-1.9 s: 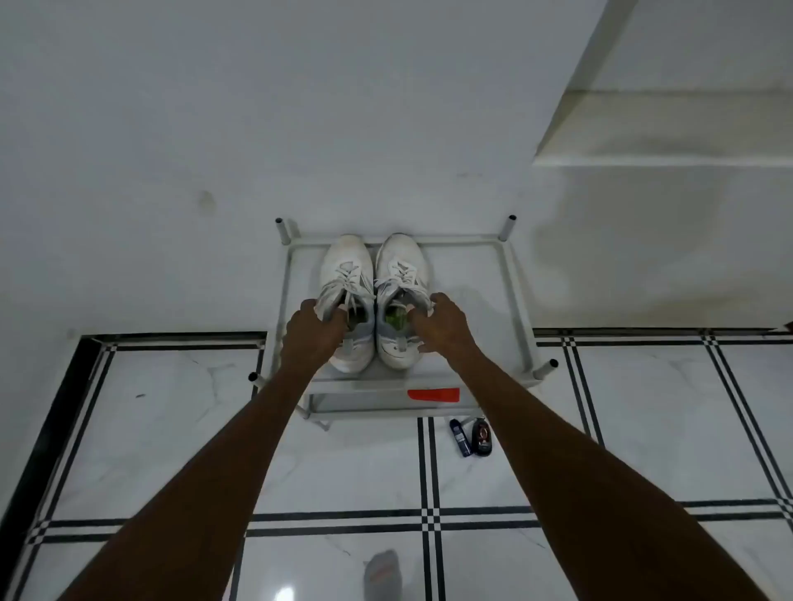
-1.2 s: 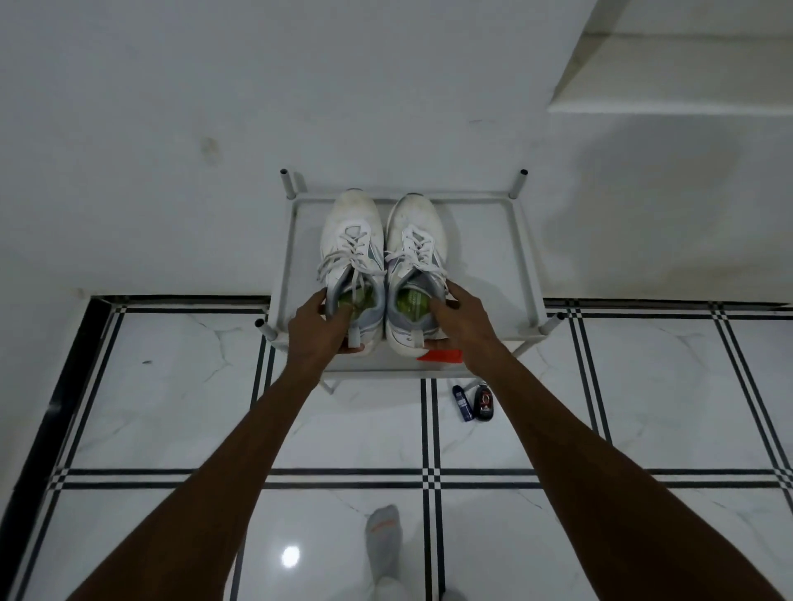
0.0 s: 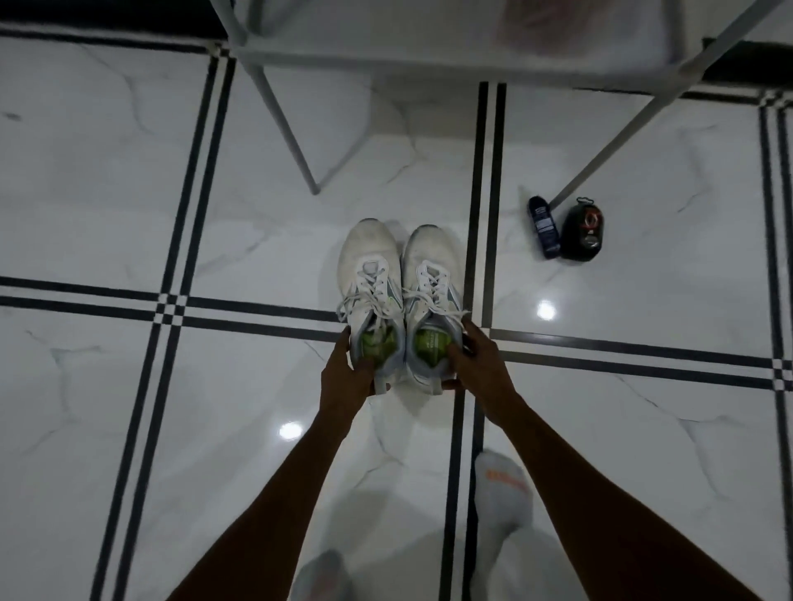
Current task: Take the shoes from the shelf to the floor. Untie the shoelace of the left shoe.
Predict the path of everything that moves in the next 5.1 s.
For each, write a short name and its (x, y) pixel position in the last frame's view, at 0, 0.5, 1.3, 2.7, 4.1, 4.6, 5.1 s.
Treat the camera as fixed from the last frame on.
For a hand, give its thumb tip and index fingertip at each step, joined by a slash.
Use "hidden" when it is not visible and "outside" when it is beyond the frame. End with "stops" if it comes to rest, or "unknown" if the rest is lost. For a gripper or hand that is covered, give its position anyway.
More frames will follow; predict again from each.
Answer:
white sneaker with green insole: (372, 305) (377, 307) (368, 315) (368, 315) (368, 315) (357, 313) (360, 321)
white sneaker with green insole: (432, 307) (447, 288) (454, 288) stops
left hand: (373, 352)/(350, 327) (378, 337)/(359, 326) (361, 298)/(362, 301) (295, 317)/(297, 322) (281, 311)/(276, 318) (352, 316)/(343, 310) (341, 317)/(345, 304)
right hand: (445, 342)/(452, 320) (464, 317)/(470, 295) (398, 304)/(400, 308) (392, 295)/(400, 299) (419, 266)/(428, 262) (360, 316)/(377, 313) (380, 320)/(380, 311)

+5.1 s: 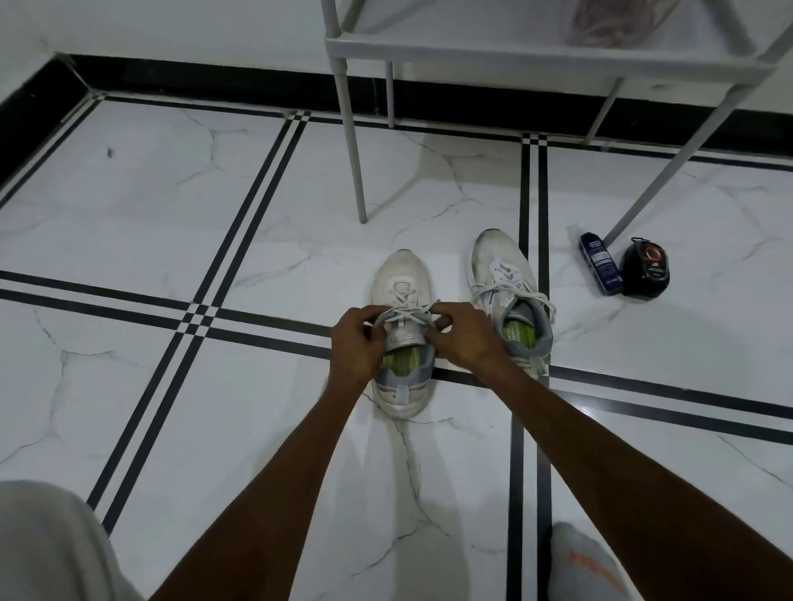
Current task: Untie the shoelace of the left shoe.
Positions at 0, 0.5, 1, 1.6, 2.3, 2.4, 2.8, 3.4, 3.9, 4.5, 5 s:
white shoelace: (404, 310) (400, 302) (402, 308) (408, 306) (409, 303) (406, 303) (406, 307) (368, 318) (400, 306) (411, 308) (414, 302)
left hand: (381, 325)/(387, 313) (339, 273)/(348, 298) (307, 302)/(263, 306) (402, 318)/(397, 320) (404, 317)/(399, 313) (387, 301)/(381, 293) (401, 323)/(398, 307) (281, 304)/(274, 307) (391, 321)/(377, 315) (386, 322)/(378, 325) (389, 321)/(381, 325)
right hand: (426, 330)/(426, 323) (430, 261)/(431, 287) (461, 274)/(493, 268) (417, 323)/(425, 326) (419, 322)/(425, 328) (420, 321)/(429, 329) (415, 319)/(425, 327) (424, 316)/(443, 333) (422, 320)/(424, 302) (435, 296)/(431, 303) (442, 282)/(442, 285)

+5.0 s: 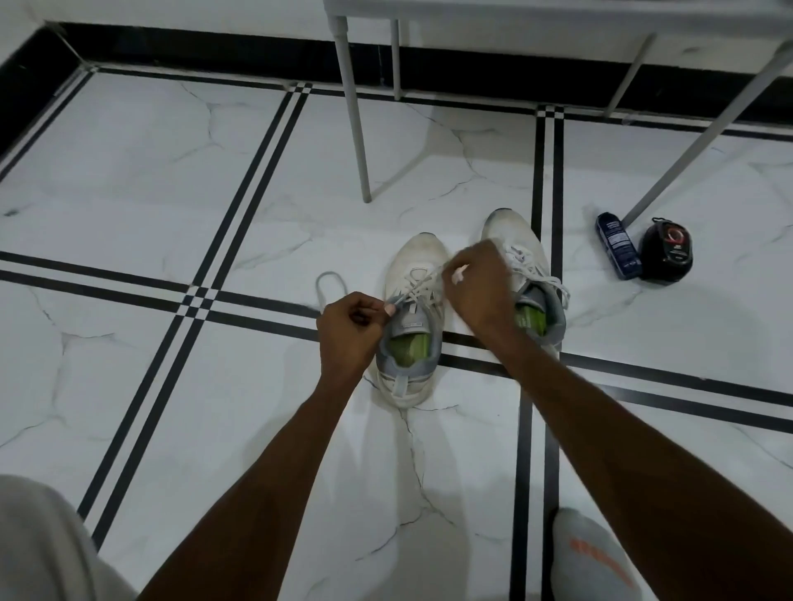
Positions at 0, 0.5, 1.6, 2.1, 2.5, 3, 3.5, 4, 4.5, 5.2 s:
white shoelace: (419, 288) (407, 287) (418, 288) (409, 289) (406, 288) (393, 289) (383, 288) (387, 290) (410, 289) (404, 292)
left hand: (393, 307)/(384, 311) (391, 307)/(384, 311) (387, 305)/(382, 310) (397, 306)/(390, 303) (389, 324)/(396, 296) (347, 279)/(338, 272) (300, 265)/(295, 261) (294, 257)/(298, 258) (382, 296)/(379, 298) (385, 305)/(382, 307)
right hand: (449, 266)/(449, 270) (426, 302)/(416, 299) (437, 265)/(442, 263) (423, 301)/(436, 292) (427, 309)/(431, 312) (431, 310)/(433, 314) (436, 303)/(439, 312) (438, 303)/(440, 311) (448, 309)/(449, 293) (409, 303)/(410, 299)

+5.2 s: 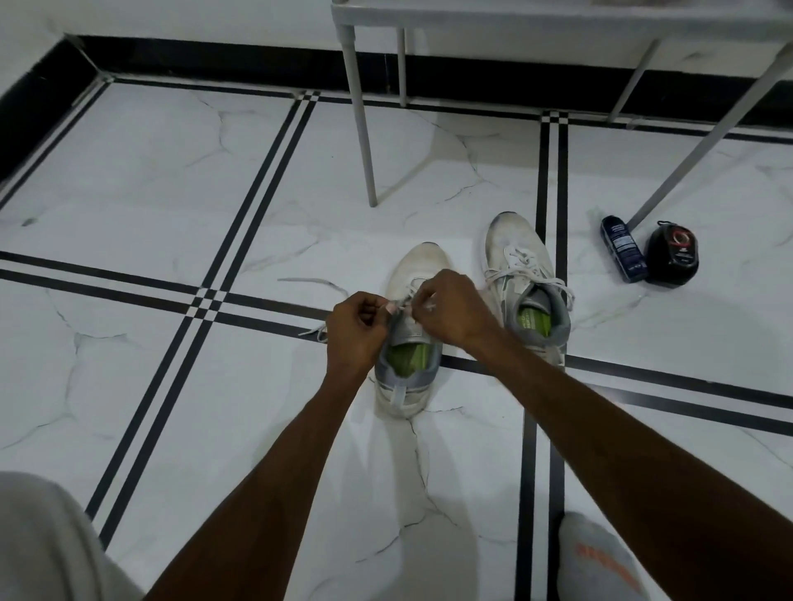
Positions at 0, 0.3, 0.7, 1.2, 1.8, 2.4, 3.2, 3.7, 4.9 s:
white shoelace: (409, 294) (426, 289) (405, 296) (409, 295) (413, 293) (401, 293) (394, 302) (400, 299) (391, 304)
left hand: (390, 306)/(387, 308) (381, 307)/(377, 312) (387, 304)/(382, 308) (400, 310)/(391, 304) (411, 313)/(415, 309) (376, 275)/(375, 283) (338, 269)/(307, 256) (390, 308)/(386, 308) (383, 309)/(384, 311)
right hand: (414, 304)/(414, 300) (518, 254)/(518, 251) (420, 292)/(418, 293) (407, 317)/(426, 303) (424, 308)/(427, 323) (433, 309)/(435, 329) (426, 310)/(433, 326) (430, 316)/(409, 293) (396, 307)/(397, 308)

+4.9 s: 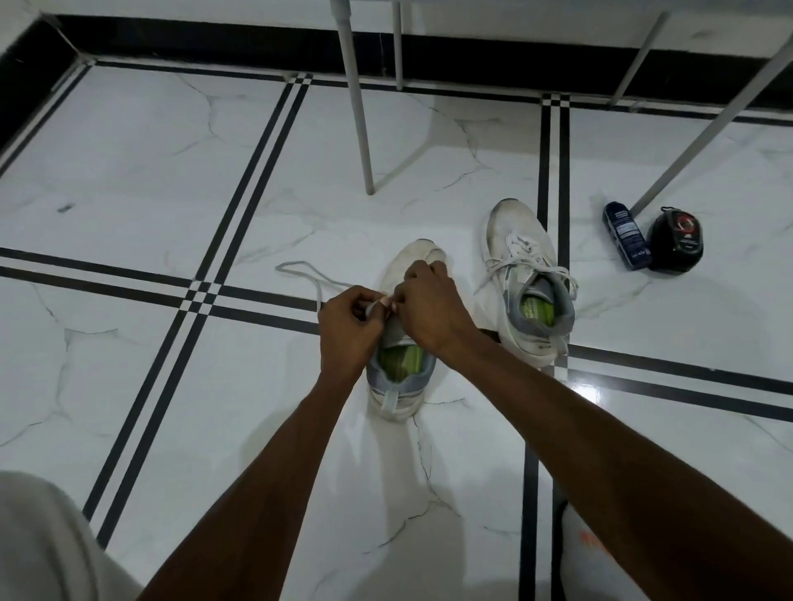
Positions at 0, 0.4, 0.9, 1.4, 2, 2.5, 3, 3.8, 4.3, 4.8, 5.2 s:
white shoelace: (392, 296) (409, 289) (409, 292) (400, 290) (399, 289) (381, 291) (379, 286) (400, 293) (410, 294) (411, 287) (394, 299)
left hand: (384, 301)/(384, 304) (383, 306)/(382, 307) (385, 307)/(378, 306) (365, 302)/(367, 293) (366, 281)/(362, 267) (317, 270)/(306, 256) (307, 262)/(292, 253) (387, 308)/(383, 298) (381, 299)/(383, 301) stops
right hand: (396, 299)/(397, 299) (421, 272)/(436, 259) (452, 249)/(475, 235) (437, 301)/(436, 303) (435, 301)/(434, 307) (436, 301)/(438, 308) (434, 302)/(434, 309) (433, 308)/(440, 304) (448, 267)/(446, 271) (443, 262)/(445, 260) (401, 304)/(402, 299)

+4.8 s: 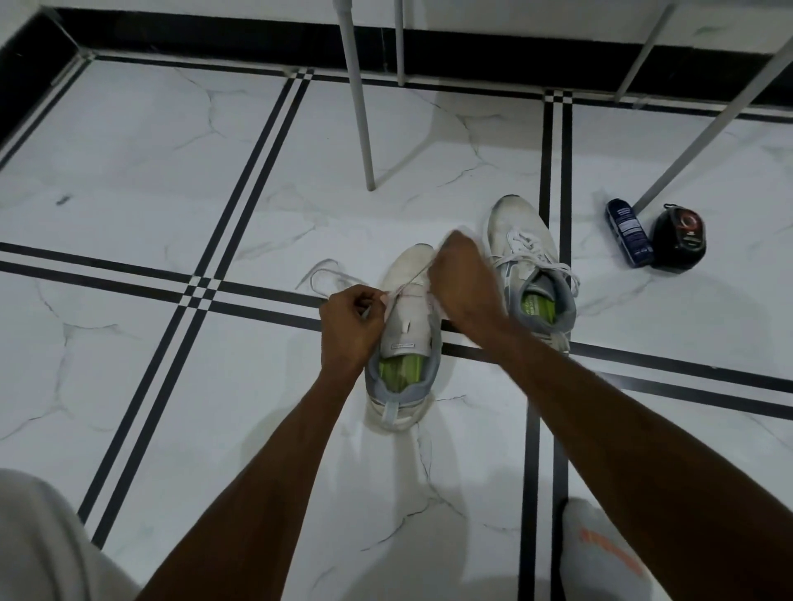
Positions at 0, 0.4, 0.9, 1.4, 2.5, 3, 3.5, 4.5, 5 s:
white shoelace: (411, 283) (395, 295) (401, 290) (395, 289) (408, 287) (392, 286) (404, 293) (377, 287) (361, 285)
left hand: (384, 295)/(383, 300) (386, 295)/(384, 298) (380, 297)/(378, 303) (381, 300)/(378, 296) (405, 298)/(406, 278) (362, 270)/(366, 274) (398, 296)/(395, 305) (360, 278)/(340, 251) (336, 250)/(315, 255)
right hand: (444, 258)/(447, 255) (401, 299)/(402, 294) (396, 287)/(407, 280) (409, 269)/(441, 253) (415, 300)/(425, 321) (421, 306)/(433, 322) (409, 304)/(421, 318) (419, 305)/(421, 314) (422, 311)/(425, 320)

